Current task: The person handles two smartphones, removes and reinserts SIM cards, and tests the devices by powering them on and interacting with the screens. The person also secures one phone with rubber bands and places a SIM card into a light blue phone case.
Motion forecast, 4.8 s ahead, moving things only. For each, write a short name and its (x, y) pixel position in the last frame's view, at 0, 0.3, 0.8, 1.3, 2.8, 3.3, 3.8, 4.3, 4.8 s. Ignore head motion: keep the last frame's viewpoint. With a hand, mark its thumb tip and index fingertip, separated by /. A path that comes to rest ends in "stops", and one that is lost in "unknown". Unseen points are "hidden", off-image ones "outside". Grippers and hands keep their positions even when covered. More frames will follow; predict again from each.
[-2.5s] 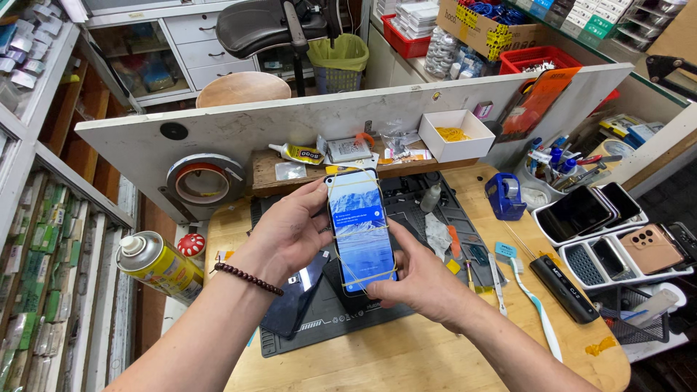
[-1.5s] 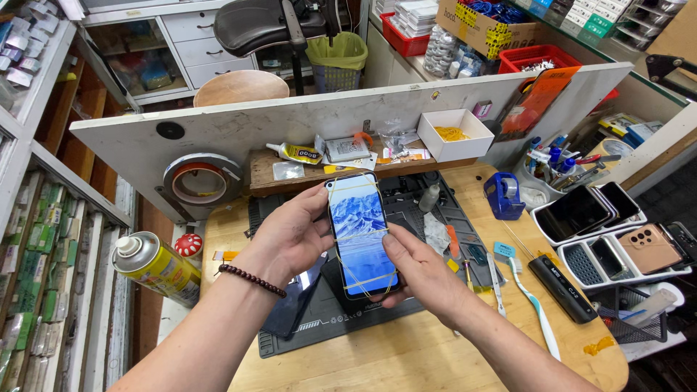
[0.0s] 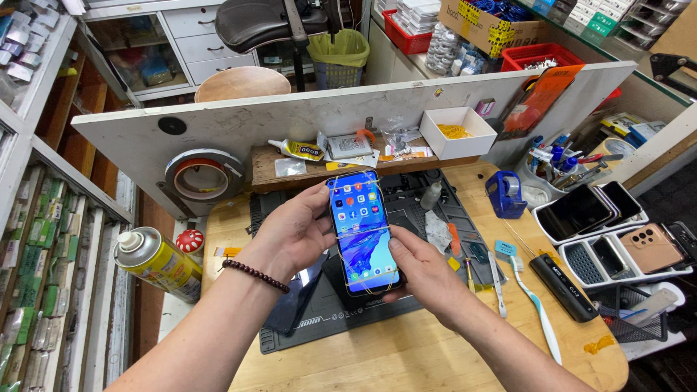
left hand: (330, 186)/(346, 181) (331, 184)/(347, 179) (330, 183)/(348, 178) (332, 183)/(347, 179) (338, 186)/(364, 192) (345, 188)/(372, 194) (336, 183)/(359, 187) (335, 181)/(355, 182) (331, 182)/(352, 184)
right hand: (391, 241)/(376, 233) (392, 240)/(376, 231) (390, 239)/(373, 232) (391, 243)/(374, 233) (386, 180)/(369, 171) (389, 182)/(376, 181) (401, 204)/(377, 188) (403, 189)/(386, 165) (396, 201)/(384, 179)

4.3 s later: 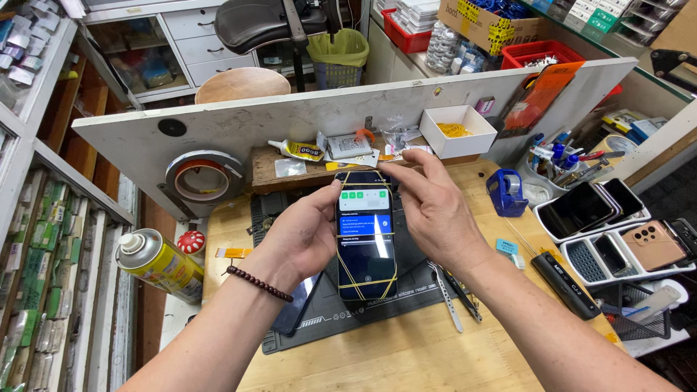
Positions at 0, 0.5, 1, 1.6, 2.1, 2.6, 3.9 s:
smartphone wrapped in rubber bands: (365, 235) (364, 234) (361, 233) (361, 229) (356, 220) (357, 222) (360, 227)
left hand: (335, 181)/(355, 181) (331, 182)/(352, 183) (328, 181)/(352, 183) (325, 181)/(345, 181) (315, 175)/(336, 175) (320, 176)/(340, 176) (324, 182)/(347, 184)
right hand: (403, 188)/(386, 165) (396, 200)/(384, 179) (404, 208)/(394, 188) (395, 235)/(377, 216) (396, 232)/(386, 216) (379, 247)/(382, 218) (393, 249)/(377, 240)

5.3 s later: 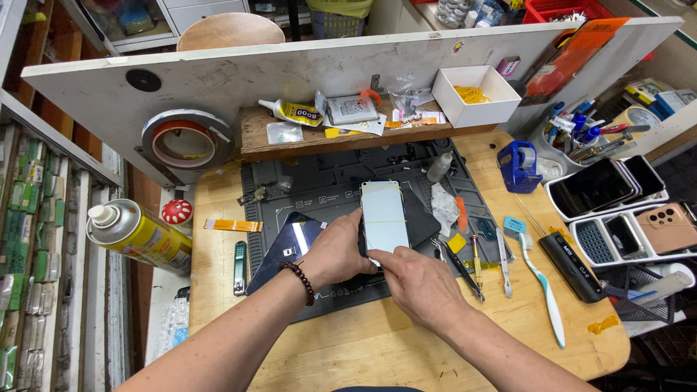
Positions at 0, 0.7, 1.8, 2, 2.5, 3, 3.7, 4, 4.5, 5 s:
left hand: (373, 274)/(364, 217) (351, 201)/(348, 196) (354, 206)/(365, 206) stops
right hand: (389, 268)/(373, 249) (409, 258)/(407, 240) (410, 243)/(400, 228) (404, 243)/(393, 225) (406, 250)/(411, 224) (392, 261)/(405, 229) (404, 241)/(393, 222) (403, 232)/(394, 217) (403, 261)/(392, 245) (395, 261)/(382, 244)

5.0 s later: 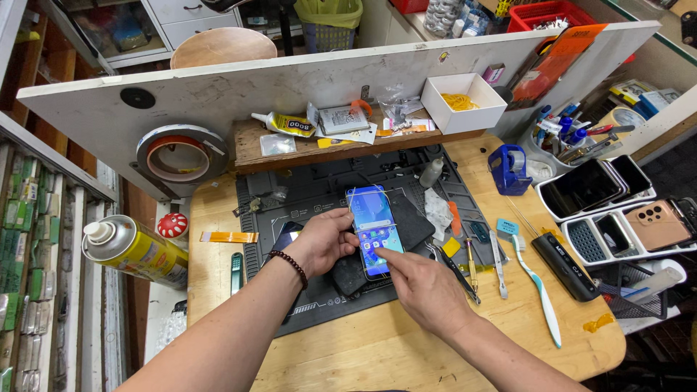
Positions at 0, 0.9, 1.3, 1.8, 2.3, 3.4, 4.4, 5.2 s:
right hand: (392, 267)/(379, 250) (409, 250)/(398, 233) (409, 250)/(399, 231) (410, 250)/(399, 232) (400, 261)/(385, 242) (408, 263)/(396, 248) (385, 278)/(406, 217) (377, 290)/(390, 243)

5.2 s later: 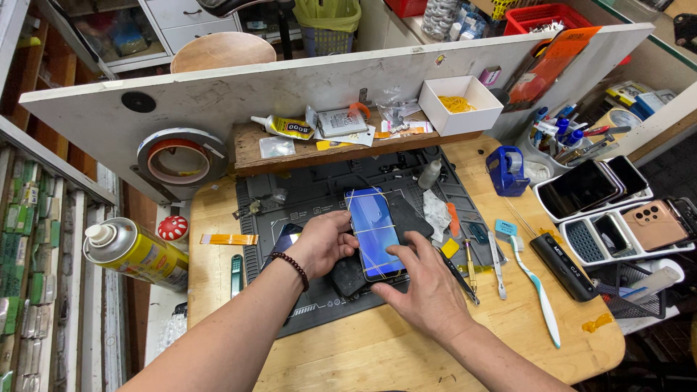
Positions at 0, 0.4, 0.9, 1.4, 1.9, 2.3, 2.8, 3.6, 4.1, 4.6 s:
right hand: (376, 291)/(389, 245) (378, 289)/(397, 226) (369, 277)/(381, 231) (369, 287)/(376, 242) (373, 289)/(402, 215) (368, 286)/(403, 215) (373, 286)/(403, 215) (376, 291)/(401, 216) (370, 283)/(399, 215) (374, 280)/(404, 212)

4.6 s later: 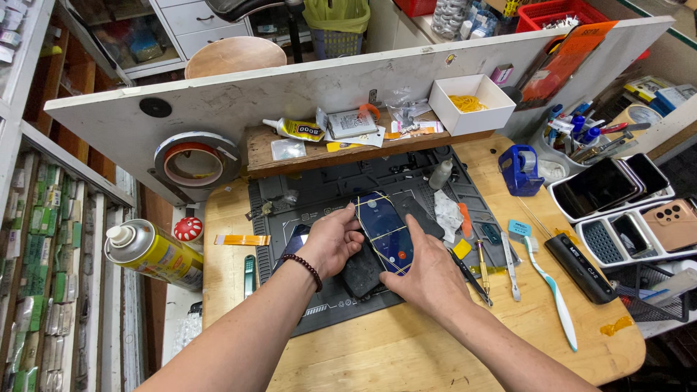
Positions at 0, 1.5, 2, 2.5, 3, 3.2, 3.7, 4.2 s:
right hand: (385, 281)/(415, 213) (384, 282)/(412, 217) (383, 283)/(412, 218) (383, 284)/(412, 219) (382, 285)/(412, 221) (381, 285)/(404, 228) (392, 298)/(404, 246) (390, 302)/(403, 250)

